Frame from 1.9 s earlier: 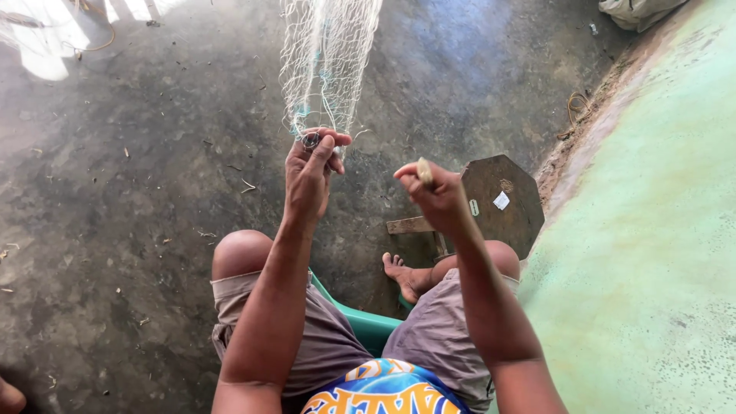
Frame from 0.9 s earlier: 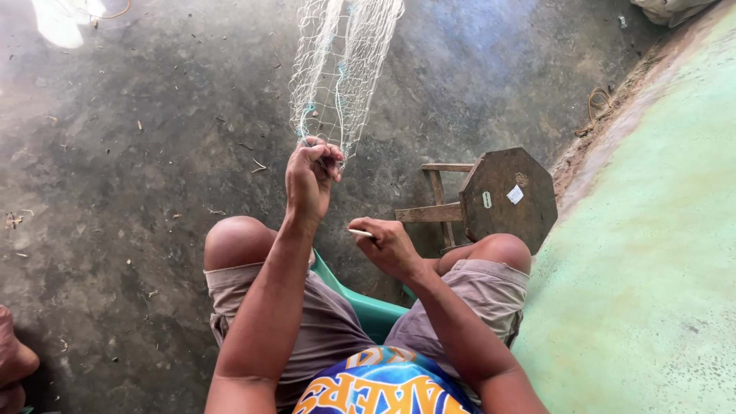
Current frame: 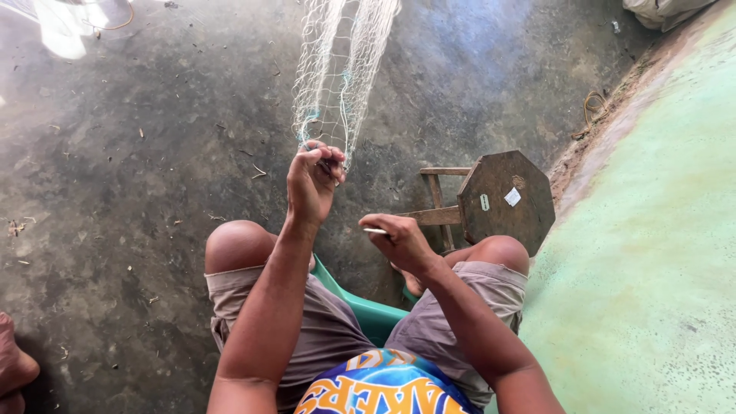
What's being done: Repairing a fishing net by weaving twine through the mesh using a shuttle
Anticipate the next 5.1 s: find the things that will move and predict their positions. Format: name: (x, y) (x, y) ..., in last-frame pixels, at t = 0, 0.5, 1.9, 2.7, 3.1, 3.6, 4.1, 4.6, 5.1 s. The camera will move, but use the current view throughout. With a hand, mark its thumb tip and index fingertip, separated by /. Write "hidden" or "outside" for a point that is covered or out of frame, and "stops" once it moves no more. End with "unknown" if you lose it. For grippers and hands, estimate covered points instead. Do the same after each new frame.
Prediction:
cream netting shuttle: (376, 231) (413, 225) (431, 225) (241, 81) (293, 39) (382, 131) (372, 129) (368, 127) (422, 139)
white fishing net: (339, 71) (338, 59) (320, 54) outside outside (345, 28) (338, 36) (346, 38) (346, 40)
left hand: (317, 152)/(325, 155) (354, 144)/(338, 132) (343, 132)/(329, 126) (349, 136)/(333, 129) (342, 128)/(323, 120) (359, 127)/(339, 116) (351, 128)/(334, 118) (357, 132)/(340, 121) (360, 131)/(338, 122)
right hand: (371, 231)/(360, 224) (395, 218)/(389, 214) (413, 214)/(405, 216) (270, 69)/(275, 71) (307, 58)/(297, 32) (381, 144)/(381, 127) (371, 138)/(369, 125) (363, 134)/(365, 117) (417, 144)/(414, 120)

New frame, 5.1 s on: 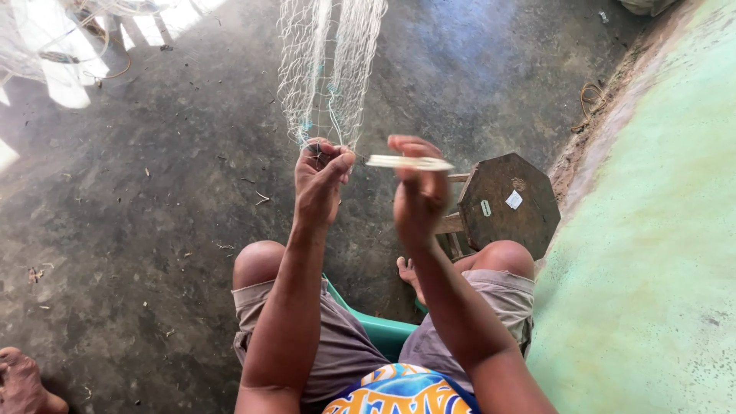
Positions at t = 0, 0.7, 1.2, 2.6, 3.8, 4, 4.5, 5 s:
cream netting shuttle: (408, 163) (371, 162) (363, 158) (436, 206) (371, 283) (379, 278) (369, 273) (384, 167)
white fishing net: (329, 71) (329, 75) (334, 75) (335, 72) (328, 91) (324, 89) (318, 87) (332, 90)
left hand: (352, 156)/(329, 149) (350, 157)/(328, 150) (352, 160)/(333, 153) (359, 155)/(337, 151) (355, 188)/(348, 174) (354, 167)/(353, 164) (344, 154)/(345, 158) (342, 185)/(344, 178)
right hand: (404, 169)/(399, 145) (373, 175)/(375, 159) (367, 166)/(365, 149) (431, 211)/(413, 211) (361, 285)/(352, 285) (367, 280)/(358, 281) (361, 281)/(355, 282) (369, 168)/(358, 176)

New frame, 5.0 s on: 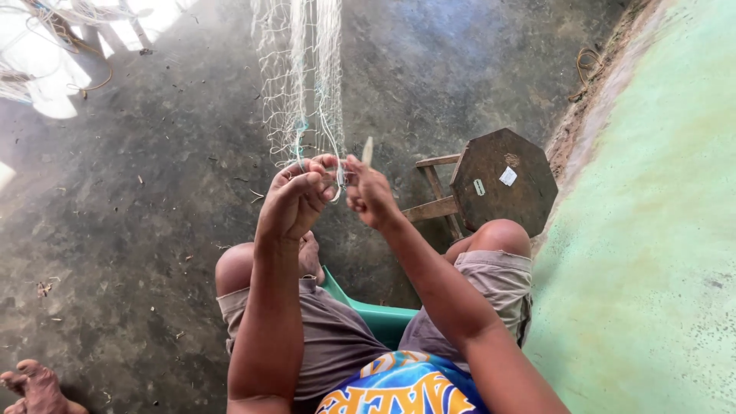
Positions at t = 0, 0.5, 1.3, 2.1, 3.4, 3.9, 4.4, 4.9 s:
cream netting shuttle: (367, 155) (406, 184) (401, 191) (395, 184) (340, 165) (320, 168) (396, 180) (385, 103)
white fishing net: (302, 80) (330, 90) (334, 88) (328, 84) (300, 76) (307, 68) (300, 78) (300, 81)
left hand: (320, 178)/(321, 171) (302, 156)/(305, 153) (314, 156)/(315, 153) (317, 169)/(317, 168) (315, 164)/(313, 163) (325, 162)/(324, 156) (326, 155)/(319, 154) (331, 163)/(318, 156)
right hand: (351, 158)/(342, 167) (392, 178)/(386, 178) (384, 190)/(377, 193) (378, 183)/(369, 187) (349, 169)/(356, 166) (321, 172)/(324, 161) (393, 183)/(392, 176) (380, 115)/(384, 113)

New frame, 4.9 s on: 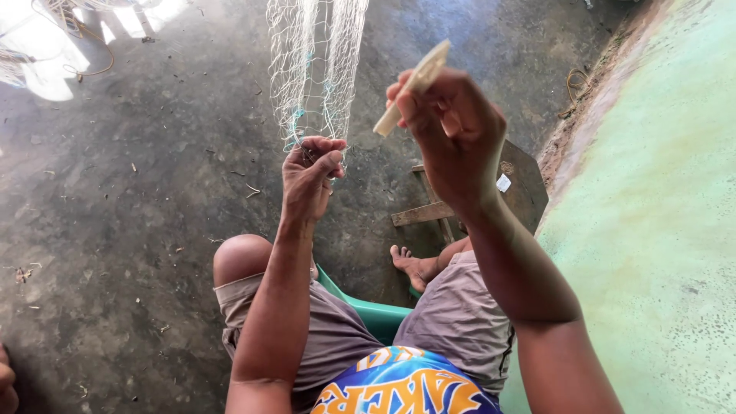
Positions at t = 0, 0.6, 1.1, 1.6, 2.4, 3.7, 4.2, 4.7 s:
cream netting shuttle: (413, 87) (340, 58) (369, 45) (360, 56) (359, 135) (350, 150) (405, 191) (414, 193)
white fishing net: (315, 71) (291, 75) (300, 72) (305, 71) (319, 68) (334, 62) (344, 66) (346, 70)
left hand: (339, 154)/(327, 146) (317, 144)/(303, 145) (322, 146)/(308, 146) (335, 152)/(323, 151) (336, 154)/(324, 148) (354, 159)/(339, 149) (366, 156)/(350, 150) (369, 157)/(355, 151)
right hand: (407, 99)/(410, 97) (336, 73)/(336, 65) (352, 4)/(347, 12) (345, 55)/(331, 37) (372, 137)/(369, 132) (351, 157)/(354, 142) (417, 201)/(401, 190) (387, 194)/(376, 189)

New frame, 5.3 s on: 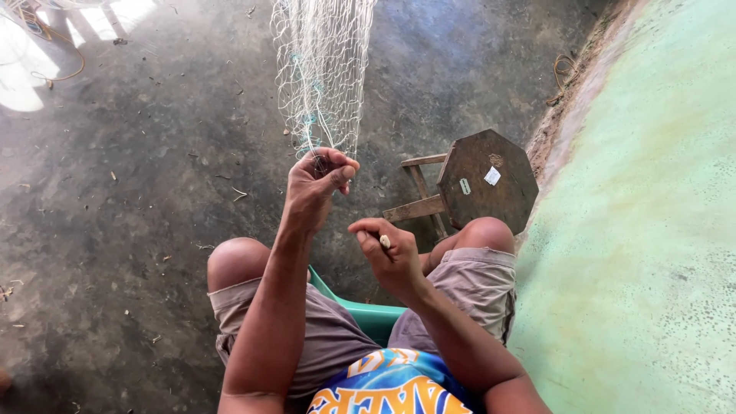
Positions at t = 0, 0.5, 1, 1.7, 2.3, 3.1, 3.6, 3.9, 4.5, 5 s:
cream netting shuttle: (385, 241) (381, 251) (378, 260) (373, 256) (395, 254) (412, 232) (388, 226) (385, 218) (388, 207) (225, 151)
white fishing net: (323, 75) (319, 77) (318, 78) (315, 77) (311, 82) (297, 83) (282, 87) (277, 86) (276, 80) (285, 31)
left hand: (354, 169)/(341, 161) (351, 169)/(338, 161) (350, 175)/(336, 163) (342, 159)/(332, 153) (343, 157)/(329, 154) (320, 156)/(311, 155) (286, 158)/(287, 162) (285, 161)/(283, 168) (303, 163)/(283, 173) (322, 165)/(296, 176)
right hand: (363, 232)/(351, 230) (359, 238)/(349, 236) (358, 248)/(349, 248) (355, 244)/(347, 244) (371, 245)/(362, 244) (384, 224)/(373, 224) (363, 215)/(356, 215) (363, 209)/(357, 209) (365, 198)/(361, 198) (225, 124)/(239, 117)

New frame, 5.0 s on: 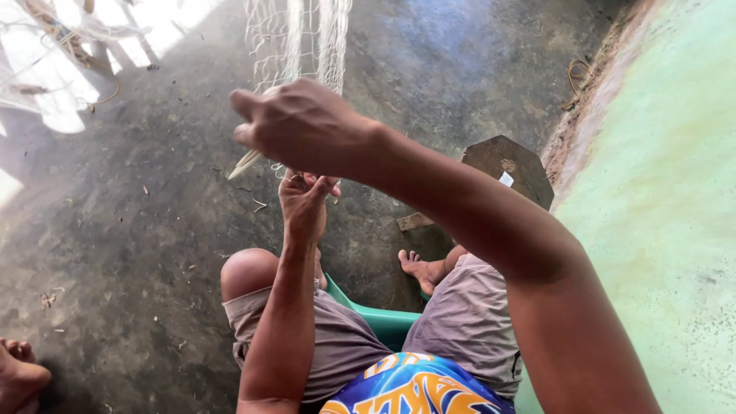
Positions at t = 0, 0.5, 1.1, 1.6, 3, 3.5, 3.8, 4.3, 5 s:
cream netting shuttle: (245, 162) (337, 167) (365, 170) (358, 169) (371, 177) (354, 166) (352, 166) (335, 160) (433, 181)
white fishing net: (299, 52) (305, 81) (317, 81) (318, 83) (313, 88) (316, 87) (319, 88) (317, 81) (308, 93)
left hand: (334, 173)/(310, 184) (331, 169)/(313, 178) (344, 169)/(325, 177) (344, 170)/(327, 177) (341, 171)/(321, 175) (343, 172)/(323, 177) (345, 172)/(325, 177) (346, 165)/(327, 176) (339, 165)/(318, 171)
right hand: (245, 137)/(257, 131) (339, 177)/(346, 162) (363, 172)/(368, 168) (353, 170)/(352, 166) (376, 180)/(373, 177) (364, 167)/(360, 162) (358, 164)/(355, 161) (332, 159)/(332, 149) (457, 168)/(447, 157)

